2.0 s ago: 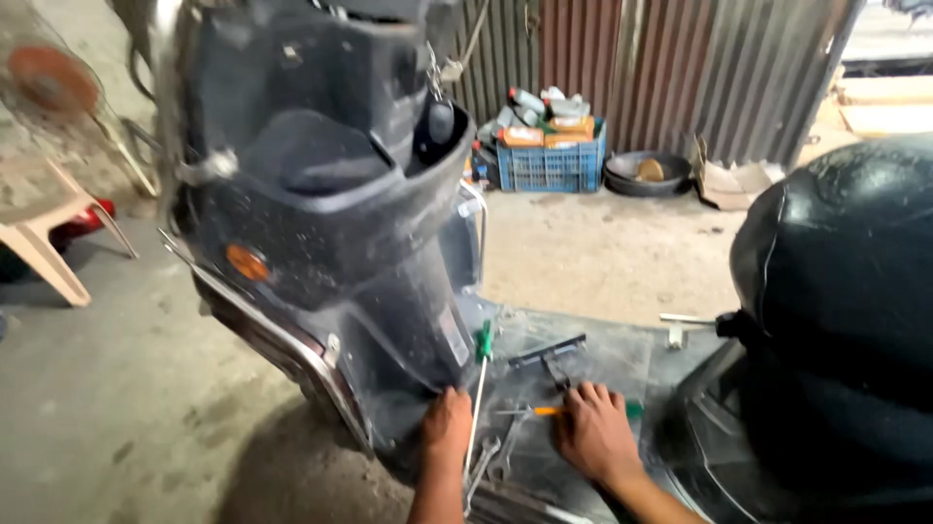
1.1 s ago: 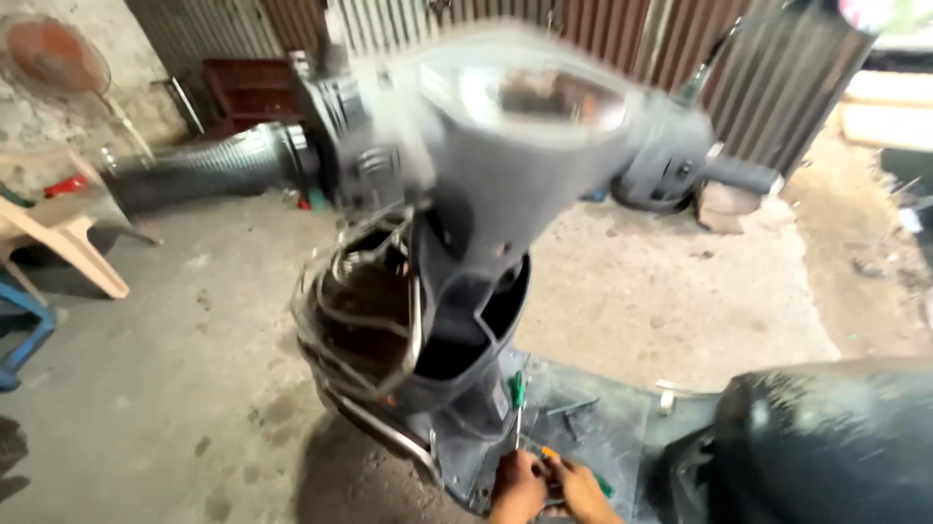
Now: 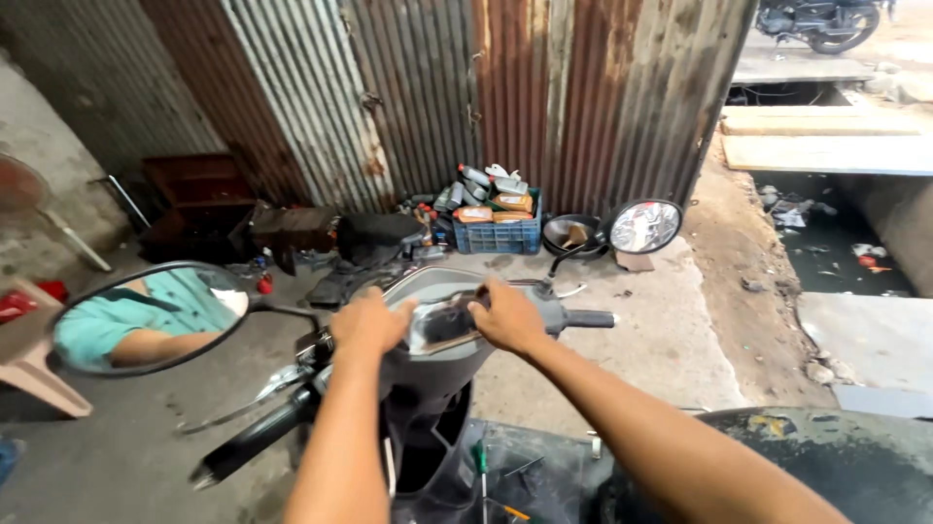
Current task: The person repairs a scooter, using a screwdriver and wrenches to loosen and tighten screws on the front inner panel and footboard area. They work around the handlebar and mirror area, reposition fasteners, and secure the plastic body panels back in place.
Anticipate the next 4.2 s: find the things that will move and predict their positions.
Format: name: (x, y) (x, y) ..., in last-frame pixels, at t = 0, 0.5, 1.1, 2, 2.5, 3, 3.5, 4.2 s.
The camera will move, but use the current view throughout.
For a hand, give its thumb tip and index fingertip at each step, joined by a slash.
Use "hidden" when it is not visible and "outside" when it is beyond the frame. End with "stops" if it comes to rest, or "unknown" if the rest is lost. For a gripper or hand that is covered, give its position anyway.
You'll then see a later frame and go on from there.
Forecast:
grey scooter handlebar with speedometer and mirrors: (445, 322) (450, 322) (444, 325) (438, 334) (425, 342) stops
left hand: (416, 300)/(373, 298) (409, 290)/(387, 294) (416, 286)/(398, 297) (305, 440)/(275, 410) (289, 437)/(277, 417) (293, 441)/(269, 407) (299, 443)/(274, 410) (290, 444)/(266, 411)
right hand: (471, 308)/(482, 304) (464, 283)/(461, 280) (440, 286)/(461, 294) (432, 318)/(462, 296) (433, 325)/(465, 289) stops

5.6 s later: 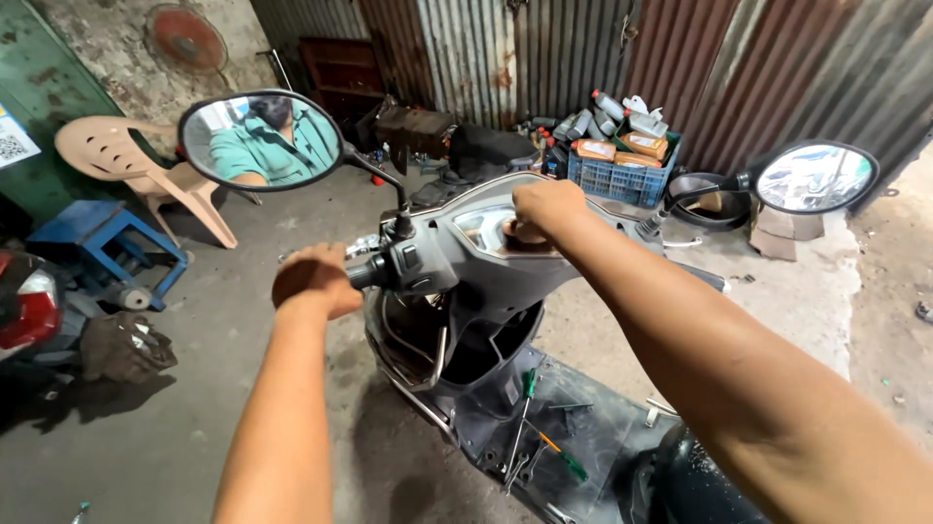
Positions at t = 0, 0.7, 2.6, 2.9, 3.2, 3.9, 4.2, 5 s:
right hand: (507, 233)/(532, 219) (526, 266)/(545, 231) (624, 272)/(604, 264) (585, 306)/(567, 303) (566, 347)/(553, 342) (629, 208)/(627, 208) (606, 196)/(603, 194) (359, 158)/(333, 137)

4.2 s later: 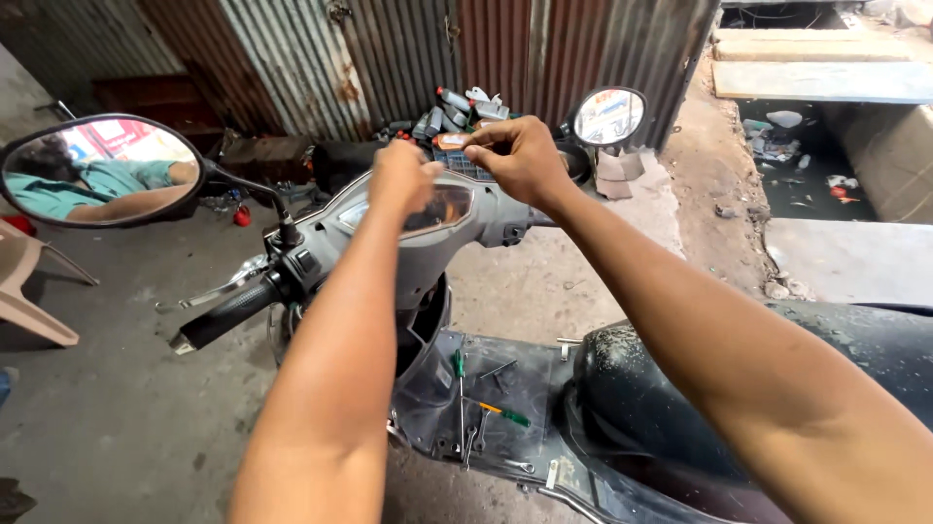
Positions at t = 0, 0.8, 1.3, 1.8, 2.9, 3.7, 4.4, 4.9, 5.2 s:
grey scooter handlebar with speedometer and mirrors: (415, 211) (395, 209) (412, 209) (410, 214) (407, 207) (392, 210) (403, 208) stops
left hand: (441, 168)/(425, 175) (362, 178)/(360, 169) (358, 169)/(358, 166) (396, 168)/(375, 167) (384, 139)/(386, 140) (376, 175)/(385, 192) (350, 185)/(365, 194) (354, 186)/(365, 203) (359, 187)/(367, 207)
right hand: (468, 151)/(465, 150) (223, 155)/(188, 138) (449, 159)/(454, 160) (429, 151)/(435, 156) (439, 164)/(443, 158) (390, 191)/(385, 186) (214, 232)/(195, 212) (93, 458)/outside (81, 394)/outside

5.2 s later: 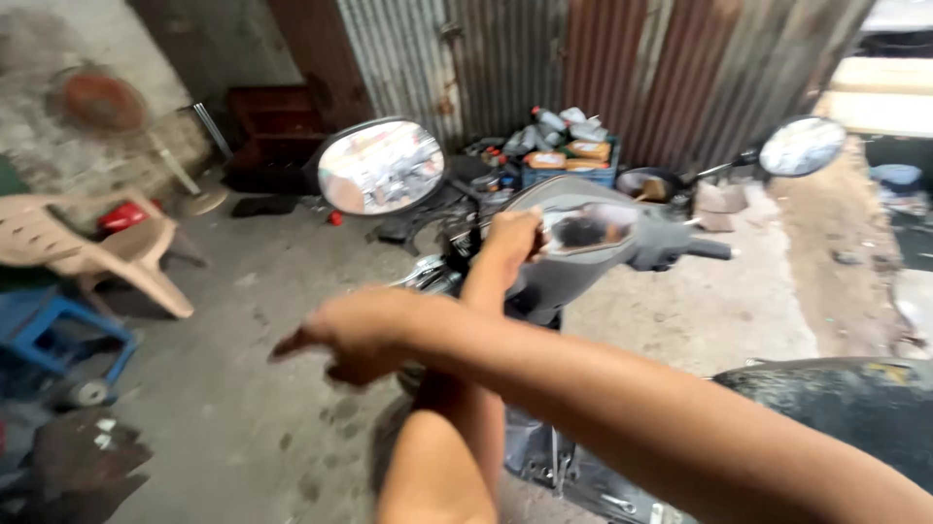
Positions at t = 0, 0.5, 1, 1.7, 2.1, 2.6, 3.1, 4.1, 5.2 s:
small metal screw: hidden hidden hidden hidden hidden hidden hidden (569, 188) (546, 177)
left hand: (541, 209)/(546, 228) (559, 190)/(551, 194) (541, 170)/(537, 180) (527, 167)/(537, 191) (558, 182)/(552, 197) (564, 178)/(559, 195) (559, 178)/(556, 188) (573, 185)/(565, 194) (542, 174)/(541, 166)
right hand: (344, 376)/(269, 357) (597, 209)/(576, 170) (569, 242)/(580, 192) (575, 251)/(590, 207) (577, 232)/(582, 195) (566, 190)/(562, 184) (562, 195)/(560, 187) (572, 194)/(566, 185) (551, 179)/(546, 179)

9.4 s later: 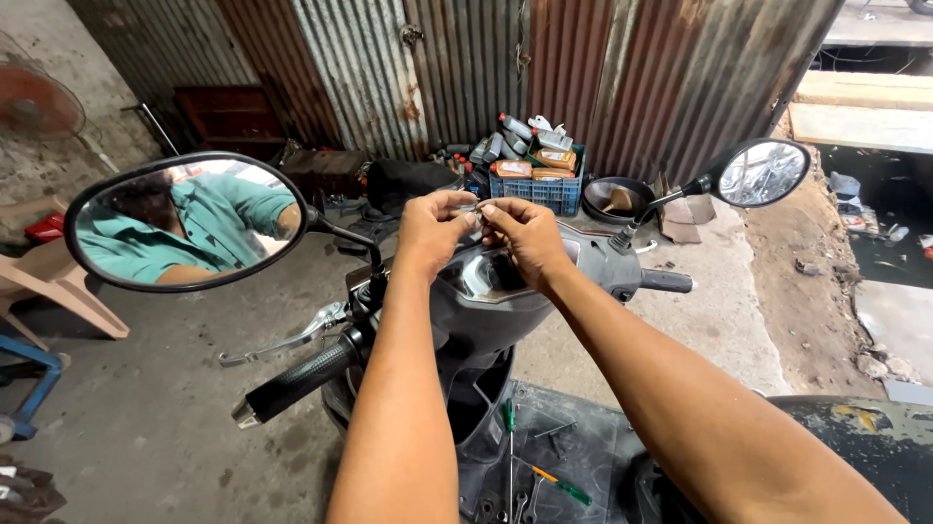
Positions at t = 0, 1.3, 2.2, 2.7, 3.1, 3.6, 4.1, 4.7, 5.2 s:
grey scooter handlebar with speedometer and mirrors: (493, 271) (493, 271) (492, 273) (500, 264) (479, 267) (469, 274) (466, 286) stops
left hand: (475, 220)/(476, 201) (477, 216)/(474, 194) (467, 207)/(474, 205) (480, 223)/(486, 220) (464, 219)/(476, 203) (468, 225)/(484, 211) (476, 234)/(492, 225) (526, 440)/(535, 442) (526, 457)/(529, 477)
right hand: (488, 208)/(480, 208) (484, 209)/(475, 209) (494, 211)/(484, 216) (566, 201)/(559, 206) (492, 232)/(482, 212) (475, 239)/(473, 230) (485, 250)/(491, 244) (534, 396)/(532, 386) (542, 464)/(550, 460)

